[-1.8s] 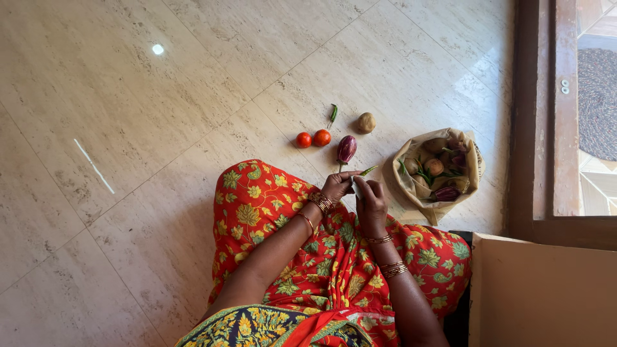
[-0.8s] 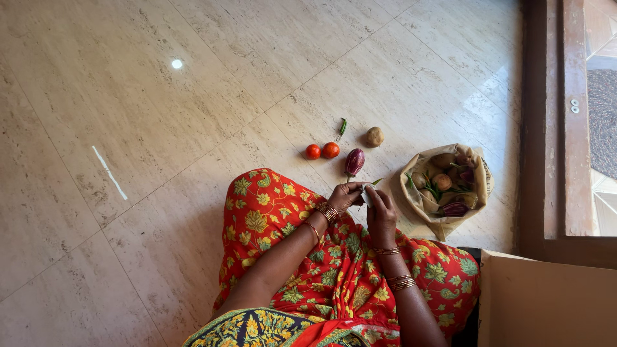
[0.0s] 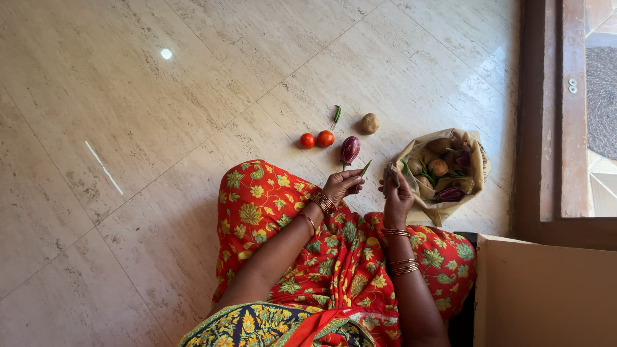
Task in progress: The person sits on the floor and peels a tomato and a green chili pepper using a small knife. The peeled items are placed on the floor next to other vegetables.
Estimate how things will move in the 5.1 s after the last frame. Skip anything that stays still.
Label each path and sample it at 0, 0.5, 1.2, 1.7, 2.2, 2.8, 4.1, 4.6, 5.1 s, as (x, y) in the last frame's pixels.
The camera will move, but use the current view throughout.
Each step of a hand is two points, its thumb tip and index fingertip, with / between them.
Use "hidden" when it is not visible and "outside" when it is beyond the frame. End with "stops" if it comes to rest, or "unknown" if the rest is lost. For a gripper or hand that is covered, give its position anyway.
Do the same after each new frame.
green chili pepper: (364, 170) (367, 166) (368, 169) (372, 181) (370, 170) (366, 170) (367, 167) (362, 167) (365, 176)
small grey-white cloth: (392, 175) (362, 178) (365, 185) (385, 177) (365, 186) (375, 179) (358, 177) (377, 174) (370, 178)
right hand: (390, 178)/(394, 167) (370, 186)/(366, 169) (369, 192)/(367, 176) (386, 181)/(386, 167) (372, 192)/(367, 177) (376, 182)/(377, 170) (363, 185)/(362, 174) (377, 180)/(378, 171) (374, 183)/(374, 173)

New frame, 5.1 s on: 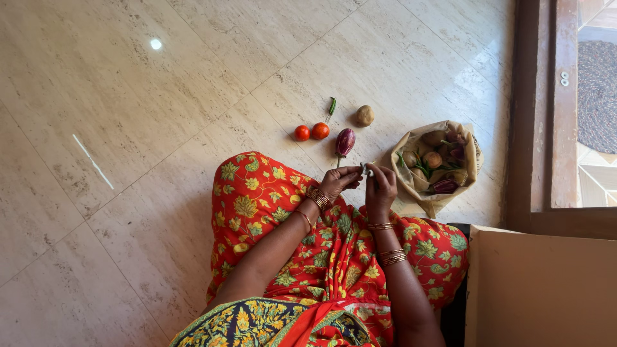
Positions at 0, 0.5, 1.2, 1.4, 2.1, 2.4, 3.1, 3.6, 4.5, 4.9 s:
small grey-white cloth: (366, 171) (361, 175) (377, 172) (351, 180) (379, 170) (355, 177) (359, 175) (381, 167) (351, 177) (354, 176)
right hand: (371, 175)/(371, 165) (365, 179)/(364, 169) (378, 177)/(380, 168) (356, 187)/(355, 175) (379, 174)/(380, 166) (359, 183)/(356, 171) (363, 179)/(361, 169) (381, 169)/(382, 159) (356, 185)/(354, 171) (359, 183)/(356, 169)

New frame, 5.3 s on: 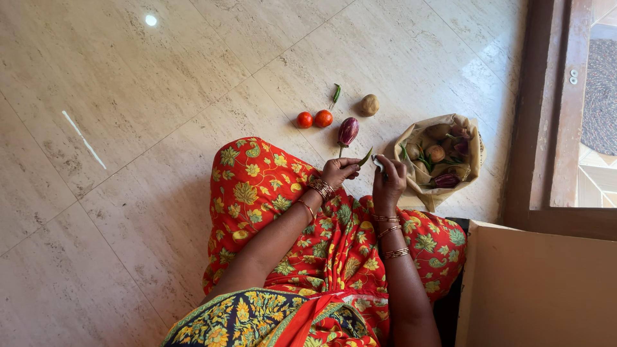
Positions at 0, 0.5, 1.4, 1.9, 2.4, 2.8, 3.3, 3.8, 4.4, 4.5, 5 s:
green chili pepper: (365, 158) (366, 168) (368, 159) (368, 167) (337, 123) (314, 99) (331, 89) (333, 92) (335, 91) (337, 92) (334, 102)
small grey-white cloth: (377, 162) (370, 171) (362, 173) (391, 167) (391, 169) (392, 169) (391, 165) (390, 164) (389, 162) (392, 163) (446, 174)
left hand: (358, 167)/(361, 162) (361, 174)/(365, 171) (357, 169)/(362, 167) (359, 174)/(363, 171) (333, 133)/(327, 130) (306, 101)/(306, 98) (324, 93)/(321, 93) (334, 93)/(325, 94) (339, 99)/(328, 95) (339, 99)/(327, 92) (394, 149)/(388, 143)
right hand: (379, 167)/(380, 156) (372, 176)/(371, 164) (366, 178)/(365, 165) (391, 167)/(392, 159) (390, 168)/(391, 160) (389, 168)/(390, 161) (389, 165)/(390, 157) (387, 164)/(389, 156) (387, 163)/(388, 154) (389, 162)/(390, 154) (446, 174)/(448, 169)

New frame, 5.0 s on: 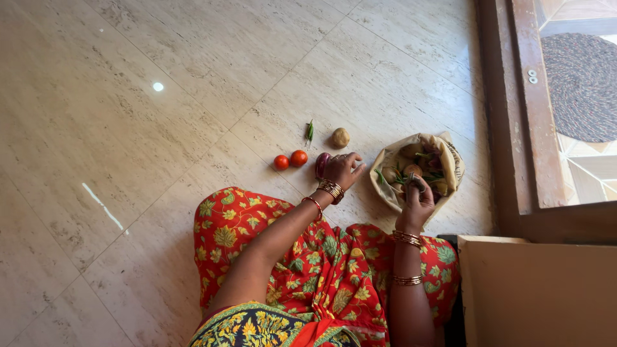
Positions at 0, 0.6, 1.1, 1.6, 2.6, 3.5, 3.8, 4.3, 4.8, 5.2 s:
green chili pepper: (381, 177) (382, 177) (382, 177) (368, 193) (347, 192) (344, 194) (340, 198) (343, 191) (347, 199) (345, 193)
small grey-white cloth: (415, 182) (427, 185) (403, 187) (375, 195) (359, 192) (354, 197) (338, 203) (349, 200) (350, 196) (338, 206)
left hand: (365, 165)/(359, 161) (378, 181)/(371, 178) (385, 184)/(382, 184) (363, 198)/(367, 195) (342, 198)/(346, 196) (341, 198)/(345, 197) (341, 200)/(345, 198) (340, 198)/(343, 196) (344, 205)/(343, 202) (339, 198)/(341, 195)
right hand: (414, 183)/(416, 177) (428, 186)/(429, 183) (404, 188)/(405, 181) (375, 195)/(375, 186) (360, 194)/(358, 185) (356, 200)/(355, 190) (345, 205)/(339, 196) (352, 202)/(349, 194) (353, 196)/(349, 187) (341, 209)/(336, 199)

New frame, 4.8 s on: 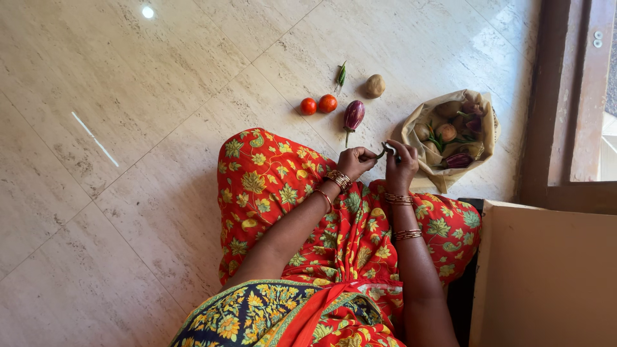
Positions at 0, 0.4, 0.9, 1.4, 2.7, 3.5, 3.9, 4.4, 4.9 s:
green chili pepper: (380, 154) (378, 148) (376, 146) (379, 157) (373, 155) (374, 156) (365, 147) (376, 155) (372, 150)
small grey-white cloth: (389, 149) (375, 159) (396, 151) (388, 153) (380, 156) (387, 153) (385, 152) (383, 151) (375, 163)
left hand: (375, 160)/(374, 158) (371, 153)/(373, 150) (367, 148)/(371, 151) (377, 162)/(377, 164) (370, 153)/(372, 163) (372, 157)/(370, 160) (365, 152)/(365, 160) (374, 156)/(370, 166) (370, 152)/(370, 162)
right hand: (392, 151)/(390, 140) (377, 162)/(374, 152) (395, 149)/(395, 142) (389, 155)/(388, 144) (382, 158)/(381, 147) (379, 153)/(381, 148) (379, 157)/(386, 146) (383, 152)/(384, 142) (380, 167)/(376, 156)

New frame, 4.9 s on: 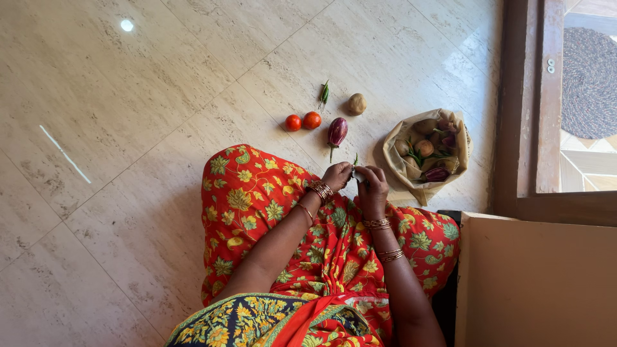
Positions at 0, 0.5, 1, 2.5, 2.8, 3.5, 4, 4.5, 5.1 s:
green chili pepper: (355, 162) (355, 164) (354, 165) (313, 85) (314, 84) (322, 82) (317, 92) stops
small grey-white cloth: (358, 174) (371, 164) (356, 170) (377, 157) (376, 155) (391, 152) (457, 162) (461, 167) (398, 165)
left hand: (353, 164)/(354, 174) (354, 169)/(354, 178) (352, 173)/(351, 173) (312, 87)/(306, 94) (311, 86)/(306, 92) (324, 82)/(319, 86) (411, 158)/(411, 150) (401, 151)/(401, 153) (371, 166)/(370, 162)
right hand: (362, 179)/(358, 168) (374, 165)/(372, 156) (361, 173)/(358, 162) (374, 157)/(376, 151) (374, 155)/(375, 149) (390, 151)/(392, 145) (460, 160)/(463, 158) (462, 166)/(465, 164) (395, 165)/(396, 158)

